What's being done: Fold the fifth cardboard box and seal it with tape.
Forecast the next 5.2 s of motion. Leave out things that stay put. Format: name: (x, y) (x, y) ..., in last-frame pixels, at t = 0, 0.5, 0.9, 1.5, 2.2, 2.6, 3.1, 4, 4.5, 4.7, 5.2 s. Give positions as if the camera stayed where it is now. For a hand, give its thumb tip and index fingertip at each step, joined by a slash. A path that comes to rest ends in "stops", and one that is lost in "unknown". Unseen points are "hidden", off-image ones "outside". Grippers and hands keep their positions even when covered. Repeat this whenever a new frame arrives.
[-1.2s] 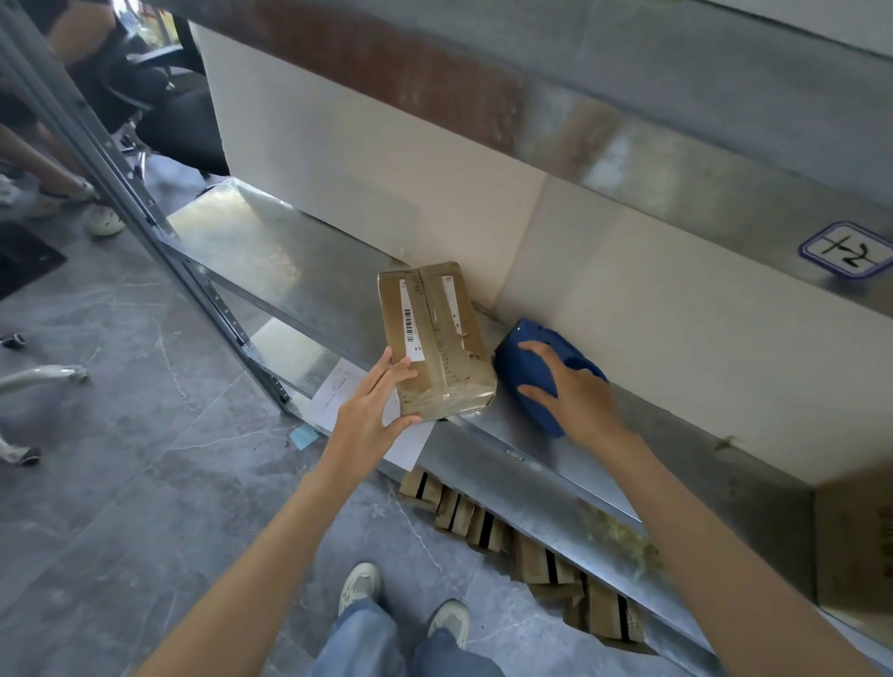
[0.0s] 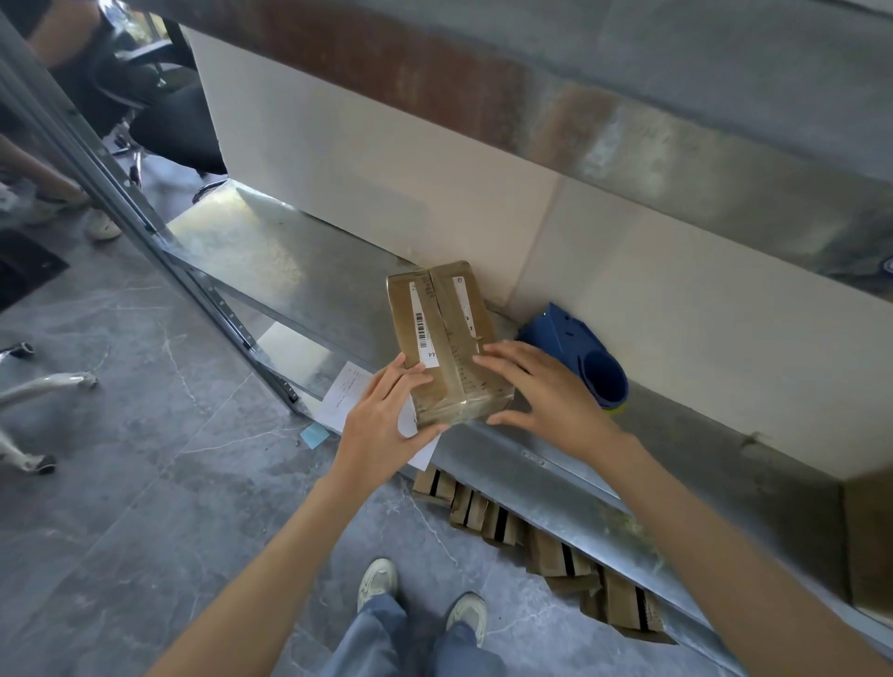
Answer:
small brown cardboard box with barcode label: (446, 343) (444, 343) (444, 344) (446, 345) (448, 344) (447, 343) (446, 341) (443, 339) (426, 344) (414, 338) (417, 328)
left hand: (446, 423)/(428, 381) (441, 403)/(428, 376) (427, 401)/(427, 376) (427, 400)/(426, 373) (416, 407)/(428, 373) (420, 401)/(427, 375) (451, 392)/(430, 375) (441, 392)/(431, 379) (439, 405)/(431, 381) (427, 401)/(427, 367) (389, 348)/(375, 289)
right hand: (488, 419)/(476, 355) (477, 399)/(471, 360) (488, 381)/(474, 364) (501, 377)/(477, 365) (522, 383)/(479, 356) (504, 378)/(482, 359) (468, 392)/(475, 359) (476, 379)/(474, 363) (484, 383)/(475, 351) (488, 367)/(474, 341) (465, 364)/(470, 331)

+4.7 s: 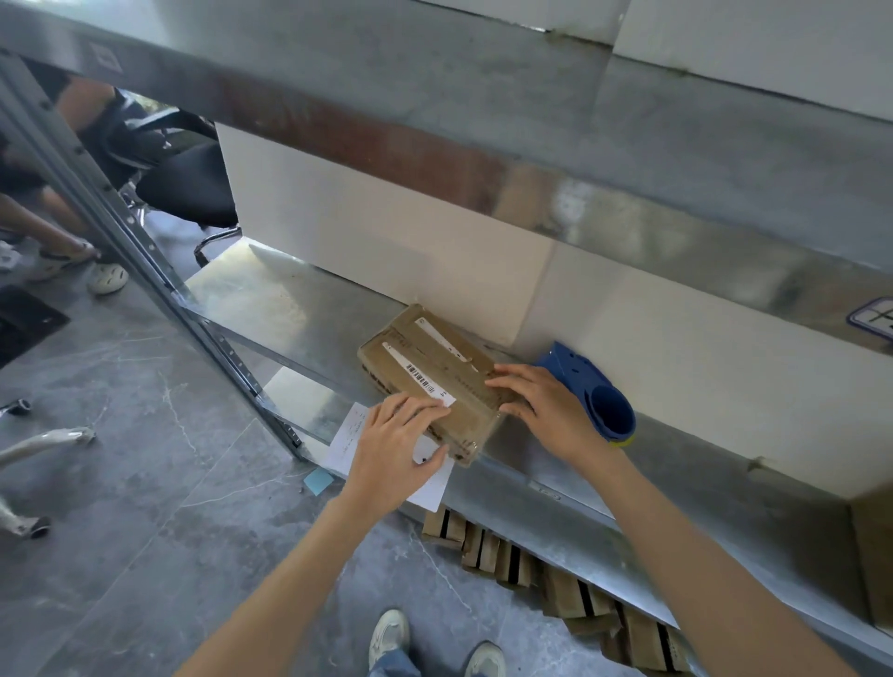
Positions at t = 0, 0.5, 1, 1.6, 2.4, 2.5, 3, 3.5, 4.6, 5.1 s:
small brown cardboard box with barcode label: (430, 381) (431, 372) (427, 367) (428, 367) (426, 366) (426, 364) (427, 367) (431, 370) (670, 400) (808, 515)
left hand: (446, 442)/(443, 409) (406, 392)/(389, 336) (411, 373)/(396, 335) (416, 389)/(409, 333) (414, 390)/(426, 352) (414, 390)/(423, 343) (413, 392)/(399, 323) (388, 396)/(378, 323) (559, 384)/(557, 299) (680, 465)/(644, 384)
right hand: (501, 406)/(486, 381) (480, 403)/(481, 372) (454, 385)/(476, 352) (456, 385)/(472, 349) (453, 385)/(448, 358) (454, 384)/(456, 353) (460, 380)/(476, 351) (461, 385)/(509, 360) (687, 464)/(793, 425) (845, 585)/outside

